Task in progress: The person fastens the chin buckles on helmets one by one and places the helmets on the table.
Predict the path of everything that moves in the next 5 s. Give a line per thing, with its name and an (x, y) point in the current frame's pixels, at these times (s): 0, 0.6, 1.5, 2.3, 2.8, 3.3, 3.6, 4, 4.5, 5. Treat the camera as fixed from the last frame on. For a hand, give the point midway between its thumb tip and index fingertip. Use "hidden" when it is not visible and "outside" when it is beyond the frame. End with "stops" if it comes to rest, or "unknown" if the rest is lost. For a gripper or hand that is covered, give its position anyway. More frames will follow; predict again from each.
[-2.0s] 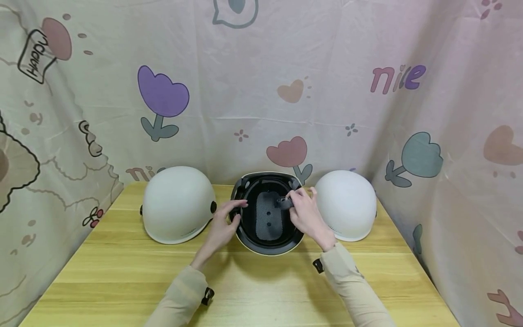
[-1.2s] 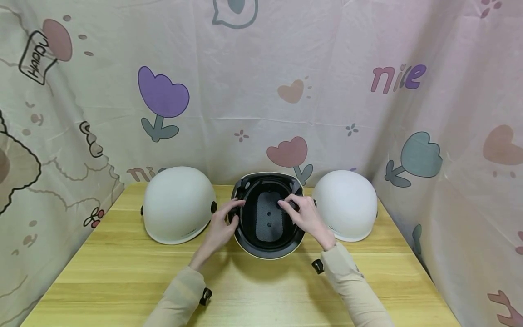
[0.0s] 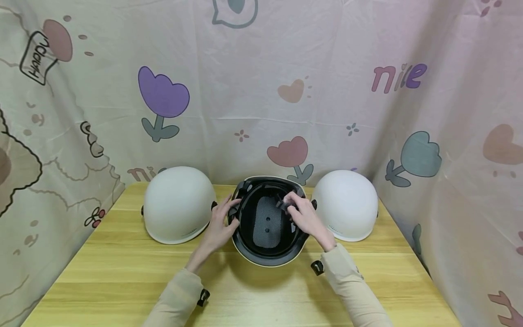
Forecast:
left hand: (232, 211) (231, 212) (221, 203) (214, 200) (238, 210) (252, 223) (251, 225) (251, 221) stops
right hand: (282, 206) (277, 210) (276, 207) (274, 208) (274, 207) (273, 209) stops

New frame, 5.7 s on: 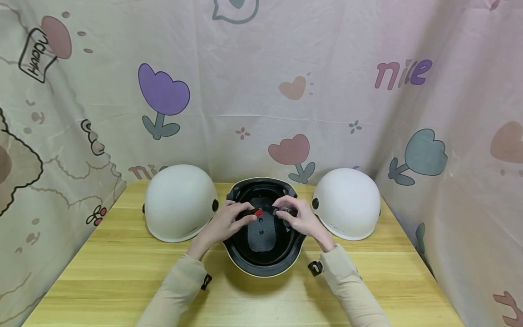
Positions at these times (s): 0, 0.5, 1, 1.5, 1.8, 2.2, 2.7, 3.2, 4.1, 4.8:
left hand: (250, 219) (251, 220) (252, 224) (253, 227) stops
right hand: (270, 211) (270, 212) (269, 216) (269, 217) (269, 218) (268, 219) stops

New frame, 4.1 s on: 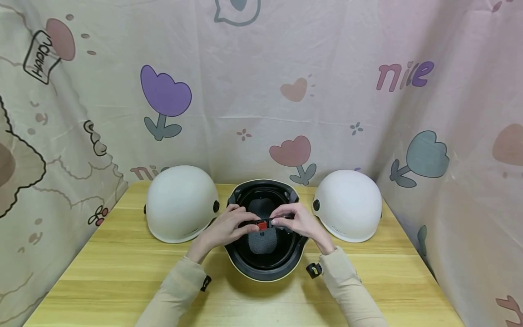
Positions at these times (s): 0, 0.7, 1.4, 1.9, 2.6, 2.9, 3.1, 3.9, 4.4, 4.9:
cream helmet with black chin strap: (265, 230) (264, 230) (265, 230) (265, 230) (270, 224) (272, 219) (272, 219) (271, 218) (267, 217) (264, 219)
left hand: (254, 231) (254, 229) (252, 217) (251, 216) (240, 208) (232, 204) (232, 205) (230, 205) (226, 202) (226, 201)
right hand: (266, 223) (266, 223) (268, 217) (267, 218) (275, 217) (277, 214) (282, 209) (285, 204) (280, 206) (278, 209)

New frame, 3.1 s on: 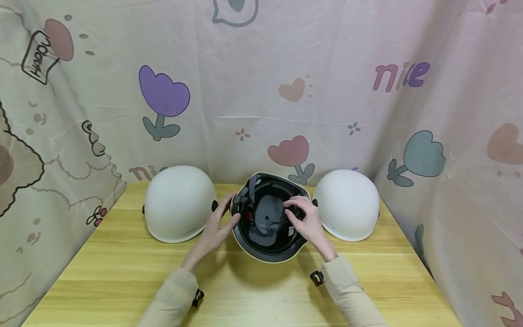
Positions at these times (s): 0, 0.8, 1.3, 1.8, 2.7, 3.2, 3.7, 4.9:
cream helmet with black chin strap: (270, 218) (269, 217) (265, 217) (263, 218) (260, 218) (259, 223) (261, 224) (264, 225)
left hand: (231, 205) (228, 204) (225, 202) (224, 201) (224, 202) (226, 203) (231, 203) (242, 204)
right hand: (280, 208) (283, 204) (279, 205) (276, 208) (276, 211) (277, 209) (265, 202) (257, 196)

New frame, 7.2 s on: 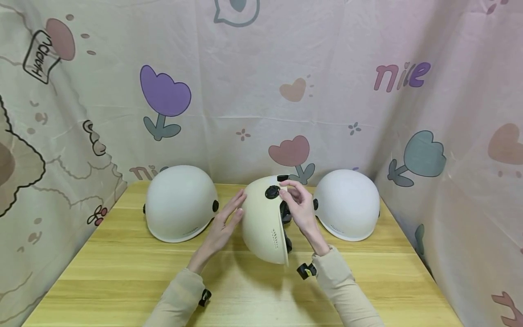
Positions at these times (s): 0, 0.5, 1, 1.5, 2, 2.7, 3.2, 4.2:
cream helmet with black chin strap: (267, 220) (263, 217) (260, 212) (260, 209) (261, 209) (266, 208) stops
left hand: (238, 204) (235, 202) (230, 198) (227, 196) (228, 196) (233, 197) (235, 199) (237, 204)
right hand: (276, 189) (279, 188) (278, 189) (282, 190) (290, 190) (290, 187) (282, 191) (291, 200)

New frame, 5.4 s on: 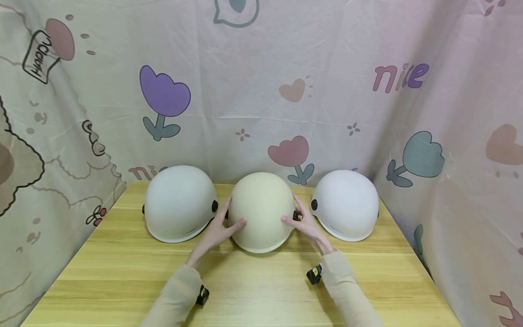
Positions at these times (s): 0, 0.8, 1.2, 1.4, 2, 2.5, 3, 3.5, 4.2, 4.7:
cream helmet with black chin strap: (261, 213) (260, 211) (257, 209) (256, 207) (255, 206) stops

